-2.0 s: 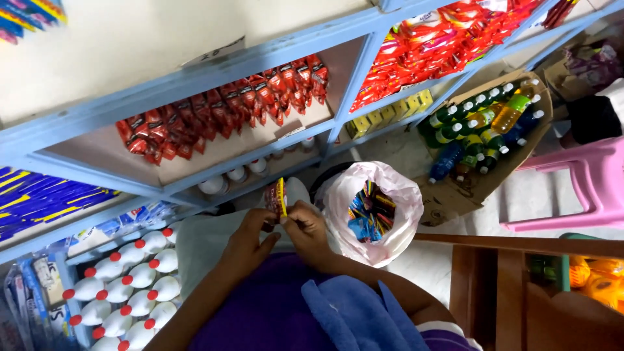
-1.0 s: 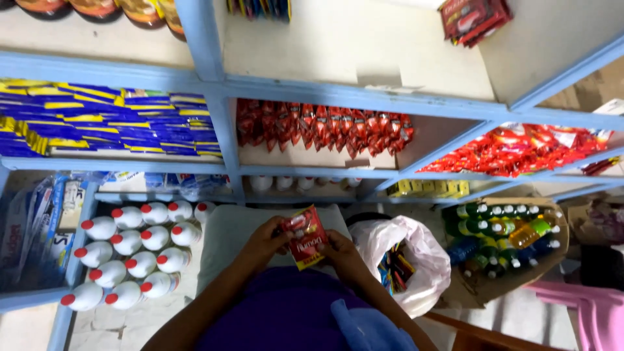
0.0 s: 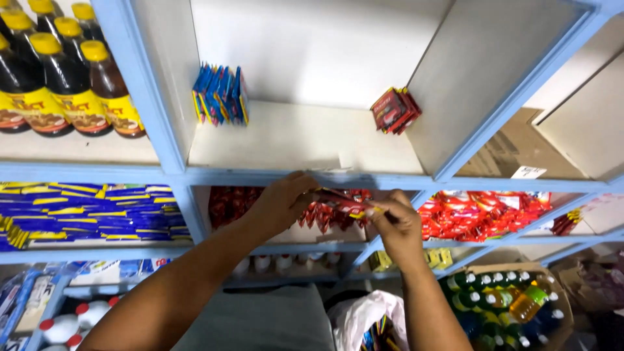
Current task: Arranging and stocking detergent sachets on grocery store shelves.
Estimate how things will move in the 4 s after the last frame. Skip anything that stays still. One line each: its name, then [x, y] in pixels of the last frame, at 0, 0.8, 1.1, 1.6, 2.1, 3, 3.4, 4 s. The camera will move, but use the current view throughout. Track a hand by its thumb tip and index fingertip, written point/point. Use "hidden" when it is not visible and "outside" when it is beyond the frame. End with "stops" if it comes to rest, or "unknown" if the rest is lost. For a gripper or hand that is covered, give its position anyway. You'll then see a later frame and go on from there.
red Downy sachet pack: [343, 203] [374, 100] [375, 97] [372, 91] [373, 95] [368, 111] stops
left hand: [315, 197]/[316, 187] [341, 116]/[348, 102] [350, 124]/[360, 105] [360, 127]/[366, 102] [362, 128]/[369, 98] [252, 164]/[258, 147] [255, 179]/[260, 156] [242, 182]/[248, 162]
right hand: [367, 212]/[368, 206] [383, 101]/[382, 101] [385, 99]/[383, 99] [379, 95]/[386, 92] [385, 102]/[393, 96] [377, 188]/[385, 185] outside outside

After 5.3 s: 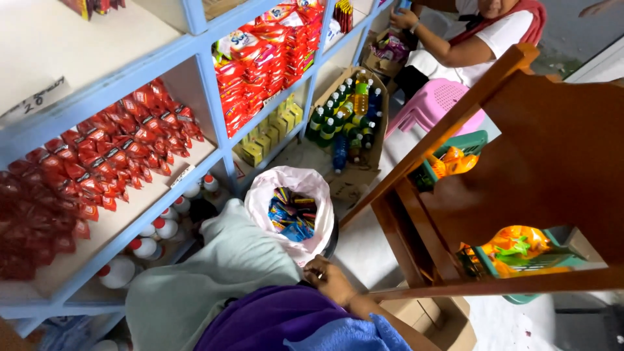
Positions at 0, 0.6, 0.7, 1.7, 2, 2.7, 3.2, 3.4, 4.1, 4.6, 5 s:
red Downy sachet pack: hidden hidden hidden hidden [303, 218] [200, 203] [177, 239] [182, 227] [222, 217] [242, 199] [244, 190]
right hand: [309, 271]/[307, 266] [296, 231]/[294, 229] [295, 234]/[295, 233] [299, 218]/[300, 215] [311, 207]/[312, 203] [210, 173]/[210, 171] [177, 219]/[178, 215] [190, 218]/[185, 207] [230, 218]/[218, 220] [252, 171]/[230, 187] [254, 181]/[244, 177]

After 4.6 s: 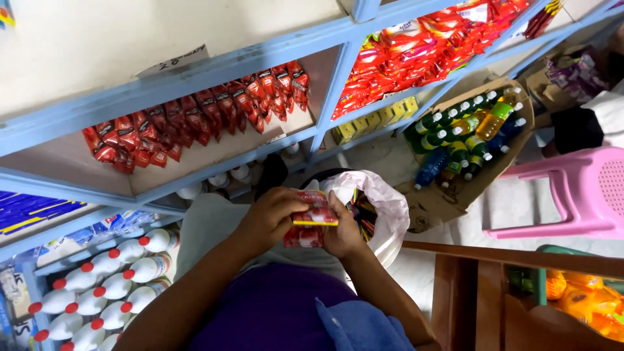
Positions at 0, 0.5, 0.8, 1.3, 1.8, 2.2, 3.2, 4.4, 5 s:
red Downy sachet pack: [311, 219] [316, 210] [307, 214] [306, 225] [319, 228] [325, 230] [320, 144] outside outside
left hand: [290, 219]/[304, 204] [282, 222]/[302, 210] [294, 221]/[305, 203] [301, 233]/[308, 214] [303, 231]/[305, 223] [302, 226]/[306, 217] [276, 135]/[289, 119] outside outside
right hand: [333, 192]/[305, 195] [330, 203]/[322, 190] [313, 223]/[310, 205] [311, 233]/[307, 219] [314, 234]/[316, 216] [332, 239]/[332, 225] [345, 162]/[344, 152] outside outside

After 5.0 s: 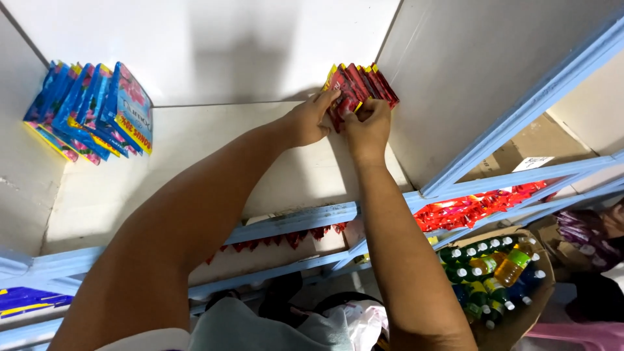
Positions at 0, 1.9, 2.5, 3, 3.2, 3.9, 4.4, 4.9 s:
red Downy sachet pack: [342, 96] [338, 115] stops
left hand: [326, 132]/[335, 90] [323, 244]/[352, 224] outside outside stops

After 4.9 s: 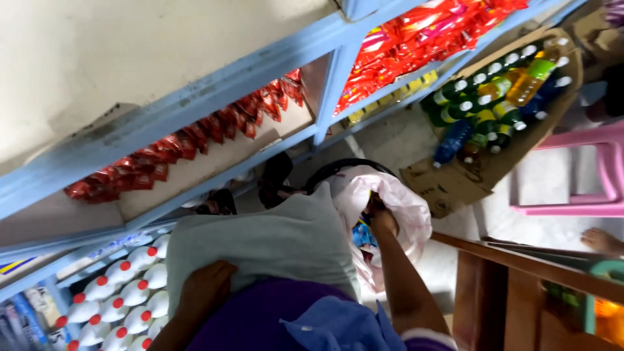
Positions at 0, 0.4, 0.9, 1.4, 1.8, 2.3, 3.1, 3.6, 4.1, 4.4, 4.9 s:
red Downy sachet pack: hidden [366, 237] [282, 285] [232, 260] [246, 300] [203, 278] outside outside outside outside outside
left hand: [227, 280]/[234, 271] [245, 261]/[253, 253] [242, 282]/[253, 260] [216, 291]/[220, 272] [202, 306]/[211, 284] [169, 272]/[174, 261] outside outside outside outside outside
right hand: [372, 214]/[377, 213] [386, 227]/[381, 227] [299, 252]/[290, 250] [250, 263]/[241, 252] [257, 282]/[243, 271] [245, 312]/[236, 260] outside outside outside outside outside

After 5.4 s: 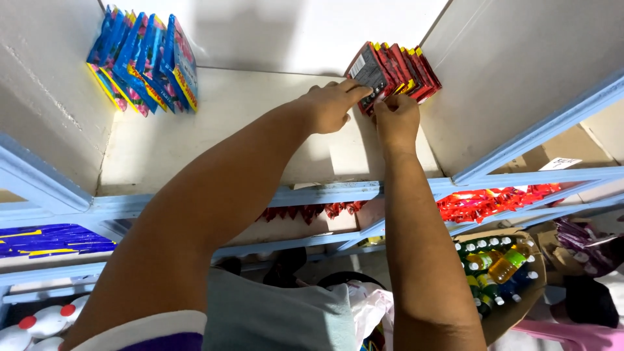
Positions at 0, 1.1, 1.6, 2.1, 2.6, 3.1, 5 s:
red Downy sachet pack: [369, 77] [379, 83] hidden hidden hidden hidden [351, 75]
left hand: [343, 118]/[369, 90] [362, 101]/[384, 74] [377, 219]/[403, 210] [255, 319]/[264, 314] [238, 343]/[247, 337] [251, 336]/[260, 331] [255, 336]/[258, 329]
right hand: [378, 100]/[381, 107] [428, 93]/[427, 99] [443, 341]/[447, 340] [366, 342]/[362, 342] [373, 341]/[382, 334] outside/[364, 344] outside

